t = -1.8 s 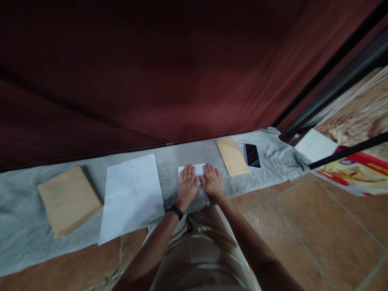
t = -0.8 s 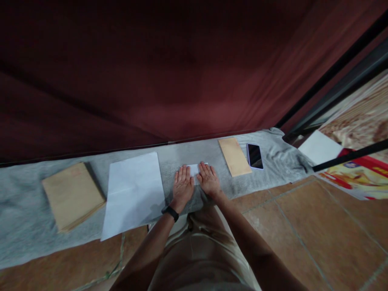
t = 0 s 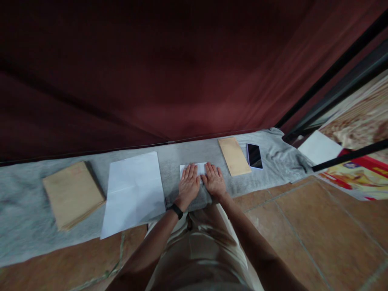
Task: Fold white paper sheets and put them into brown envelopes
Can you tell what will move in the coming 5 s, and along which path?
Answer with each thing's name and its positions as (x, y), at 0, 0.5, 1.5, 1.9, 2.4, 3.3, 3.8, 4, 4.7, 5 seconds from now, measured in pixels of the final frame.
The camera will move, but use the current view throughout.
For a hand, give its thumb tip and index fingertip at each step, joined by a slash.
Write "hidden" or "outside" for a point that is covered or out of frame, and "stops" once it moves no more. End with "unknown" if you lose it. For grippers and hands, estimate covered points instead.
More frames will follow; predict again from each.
left hand: (197, 178)/(196, 167) (191, 177)/(188, 166) (190, 179)/(183, 168) (193, 180)/(190, 168) (190, 181)/(186, 169) (189, 182)/(187, 170) (200, 179)/(201, 168) (202, 176)/(202, 167) (195, 178)/(194, 167) (193, 179)/(194, 168)
right hand: (203, 176)/(205, 166) (203, 176)/(206, 165) (202, 176)/(206, 165) (202, 176)/(206, 165) (206, 176)/(207, 165) (202, 181)/(203, 170) (203, 181)/(204, 170) (204, 180)/(203, 170) (203, 178)/(204, 169) (194, 175)/(194, 167)

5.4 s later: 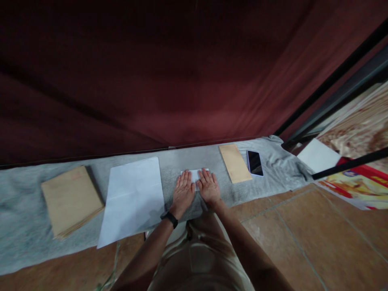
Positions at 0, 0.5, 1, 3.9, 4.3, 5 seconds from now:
right hand: (198, 182)/(199, 173) (205, 182)/(206, 172) (207, 182)/(208, 173) (213, 185)/(211, 179) (200, 187)/(199, 177) (202, 187)/(201, 176)

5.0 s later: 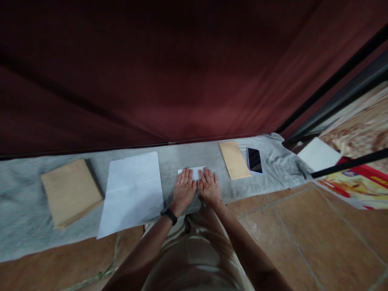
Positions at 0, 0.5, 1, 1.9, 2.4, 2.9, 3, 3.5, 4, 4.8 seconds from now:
left hand: (194, 183)/(192, 171) (191, 184)/(191, 172) (186, 184)/(183, 172) (194, 183)/(192, 171) (191, 183)/(189, 172) (186, 183)/(183, 171) (185, 183)/(182, 172) (197, 187)/(196, 176) (200, 196)/(201, 183) (202, 196)/(200, 183)

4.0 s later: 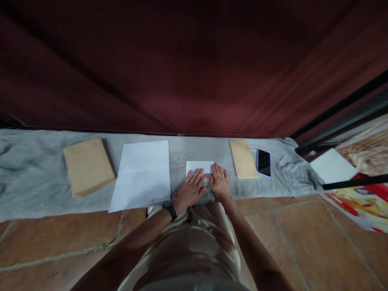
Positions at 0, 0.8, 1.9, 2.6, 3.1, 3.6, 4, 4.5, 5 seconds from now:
right hand: (211, 176)/(212, 166) (206, 178)/(207, 167) (211, 178)/(214, 168) (216, 172)/(215, 175) unknown

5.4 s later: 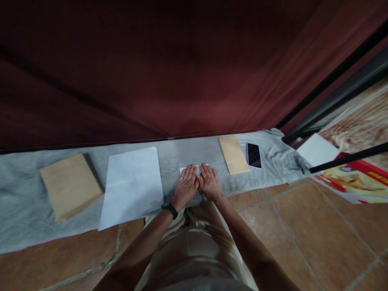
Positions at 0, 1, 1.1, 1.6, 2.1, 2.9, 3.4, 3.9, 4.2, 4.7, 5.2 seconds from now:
folded white paper sheet: (195, 175) (195, 176) (196, 176) (196, 177) (196, 177) (197, 176) (197, 176) (197, 178) (198, 169) (200, 169) (194, 176)
left hand: (196, 181)/(197, 169) (205, 187)/(205, 175) (206, 190)/(205, 176) (204, 201)/(205, 183) (197, 207)/(197, 186) (195, 207)/(195, 187) (185, 179)/(184, 173) (185, 178)/(183, 175) (186, 177)/(185, 177) (185, 172)/(187, 173) (190, 179)/(189, 171)
right hand: (199, 178)/(199, 167) (206, 179)/(208, 168) (206, 179)/(208, 168) (207, 179)/(208, 169) (211, 180)/(211, 170) (207, 174)/(208, 177) (209, 177)/(208, 177) (208, 177)/(206, 177) (211, 173)/(210, 176) (210, 175)/(206, 175) (205, 189)/(200, 176)

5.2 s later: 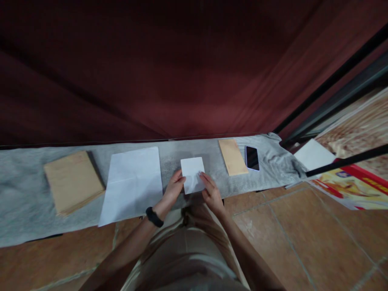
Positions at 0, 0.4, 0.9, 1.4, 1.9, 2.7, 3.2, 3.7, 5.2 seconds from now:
left hand: (189, 178)/(189, 171) (192, 182)/(193, 176) (184, 175)/(187, 170) (201, 188)/(200, 176) (195, 185)/(196, 172) (188, 173)/(188, 168) (184, 176)/(183, 177) (191, 180)/(188, 180) (195, 175)/(194, 173)
right hand: (204, 188)/(199, 176) (208, 178)/(206, 178) (208, 178)/(211, 180) unknown

